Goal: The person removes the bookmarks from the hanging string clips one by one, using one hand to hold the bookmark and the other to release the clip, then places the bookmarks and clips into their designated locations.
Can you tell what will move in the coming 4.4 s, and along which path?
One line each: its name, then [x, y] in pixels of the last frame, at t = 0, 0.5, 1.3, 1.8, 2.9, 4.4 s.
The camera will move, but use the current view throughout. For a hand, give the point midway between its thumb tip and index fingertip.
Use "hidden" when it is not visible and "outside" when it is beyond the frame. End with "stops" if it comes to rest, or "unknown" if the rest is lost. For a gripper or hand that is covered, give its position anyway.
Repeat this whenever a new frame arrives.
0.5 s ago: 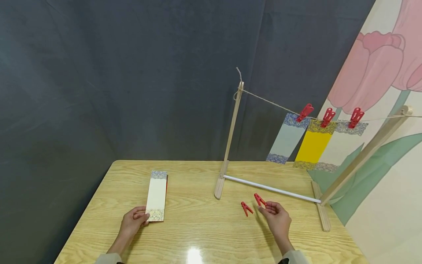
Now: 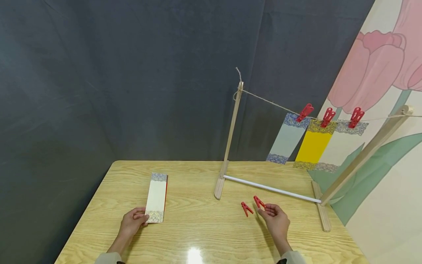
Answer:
red plastic clip: [259, 202] [259, 205] [257, 209] stops
left hand: [152, 213] [152, 214] [151, 216] [151, 216] [151, 215] [162, 203]
right hand: [266, 208] [265, 210] [263, 213] [262, 215] [262, 216] [269, 202]

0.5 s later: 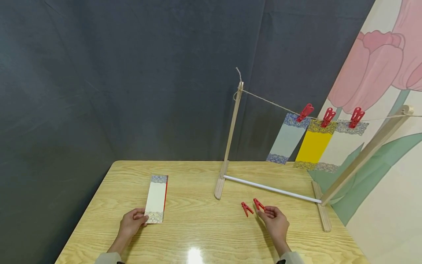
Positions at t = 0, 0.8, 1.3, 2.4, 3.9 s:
left hand: [152, 214] [151, 216] [151, 216] [151, 215] [162, 203]

